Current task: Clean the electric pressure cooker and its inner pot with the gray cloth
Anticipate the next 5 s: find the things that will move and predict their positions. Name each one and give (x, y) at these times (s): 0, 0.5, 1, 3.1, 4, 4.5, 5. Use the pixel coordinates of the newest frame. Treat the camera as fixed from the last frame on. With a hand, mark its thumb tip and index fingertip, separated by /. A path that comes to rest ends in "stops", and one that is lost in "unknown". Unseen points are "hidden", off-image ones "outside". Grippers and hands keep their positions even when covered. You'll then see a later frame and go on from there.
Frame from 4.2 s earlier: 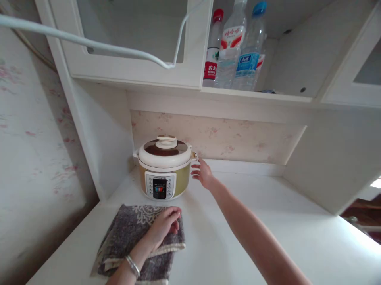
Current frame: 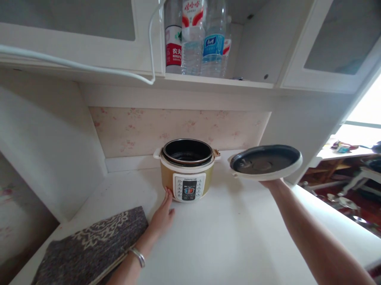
round white-rimmed cooker lid: hidden (255, 171) (250, 175) (248, 176) (243, 181) stops
gold inner pot with black interior: (188, 152) (188, 152) (188, 152) (195, 137) (114, 167) (117, 185) (130, 193)
gray patterned cloth: (92, 249) (92, 249) (92, 249) (92, 249) (92, 249) (122, 270) (177, 244)
left hand: (173, 210)/(170, 190) (182, 208)/(181, 188) (183, 180)/(182, 174) (177, 128)/(172, 131) (77, 168)/(62, 176) (84, 188)/(73, 196) (93, 203)/(85, 212)

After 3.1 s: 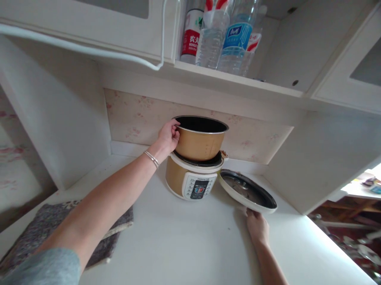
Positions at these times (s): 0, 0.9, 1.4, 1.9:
round white-rimmed cooker lid: (248, 192) (239, 196) stops
gold inner pot with black interior: (200, 138) (115, 150) (115, 168) (125, 177)
gray patterned cloth: (68, 234) (68, 234) (93, 250) (151, 242)
left hand: (179, 123)/(173, 125) (73, 142)/(57, 146) (78, 163)/(67, 167) (83, 179)/(74, 185)
right hand: (251, 211)/(248, 211) outside/(30, 253) (86, 267)/(79, 248) (173, 246)/(164, 224)

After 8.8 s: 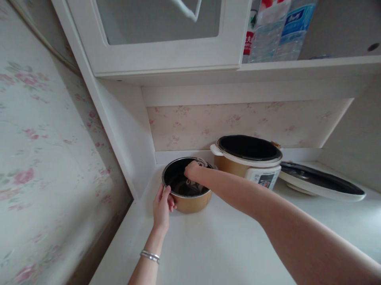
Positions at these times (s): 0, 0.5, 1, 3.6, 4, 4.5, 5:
gold inner pot with black interior: (188, 184) (188, 184) (189, 184) (192, 184) (194, 181) (196, 182) (197, 181)
gray patterned cloth: (197, 174) (190, 175) (176, 175) (227, 202) (224, 204) (227, 203) (227, 205)
left hand: (170, 188)/(171, 185) (171, 188)/(171, 185) (171, 187)/(169, 182) (166, 187)/(163, 178) (185, 195)/(184, 190) (179, 187)/(180, 181) (201, 196)/(204, 183)
right hand: (182, 183)/(182, 182) (182, 183)/(183, 184) (177, 173)/(174, 173) (228, 187)/(221, 182) (217, 205)/(214, 194) (220, 195)/(217, 188) (221, 194)/(217, 188)

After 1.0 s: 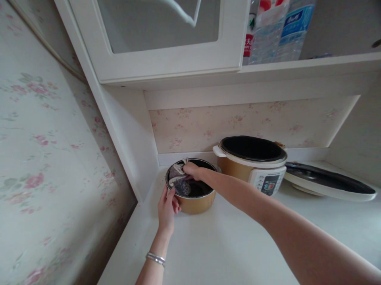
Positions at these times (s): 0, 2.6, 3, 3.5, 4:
gold inner pot with black interior: (192, 186) (195, 185) (197, 182) (199, 183) (201, 182)
gray patterned cloth: (180, 177) (232, 204) (229, 206) (231, 204) (232, 207)
left hand: (175, 189)/(173, 184) (169, 189)/(167, 180) (189, 197)/(188, 191) (183, 189)/(184, 183) (205, 197)/(207, 185)
right hand: (180, 174)/(177, 175) (232, 188)/(225, 183) (222, 207)/(218, 195) (224, 196)/(221, 190) (225, 196)/(221, 189)

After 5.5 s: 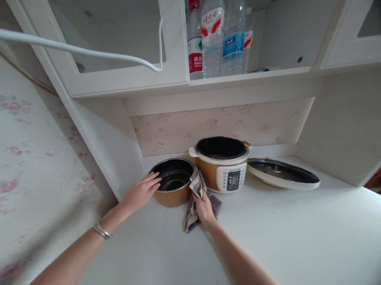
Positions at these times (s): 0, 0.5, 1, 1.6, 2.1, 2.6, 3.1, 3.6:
gray patterned cloth: (201, 200) (201, 201) (202, 201) (202, 204) (204, 216) (207, 237) (192, 189) (222, 139)
left hand: (159, 186)/(162, 180) (165, 191)/(168, 188) (163, 193)/(162, 191) (158, 190)/(160, 189) (163, 202)/(163, 193) (207, 225)/(202, 209) (190, 171)/(183, 169) (232, 129)/(229, 127)

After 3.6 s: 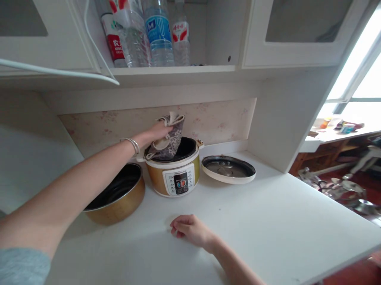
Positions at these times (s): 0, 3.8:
right hand: (174, 225)/(171, 231) (175, 231)/(168, 240)

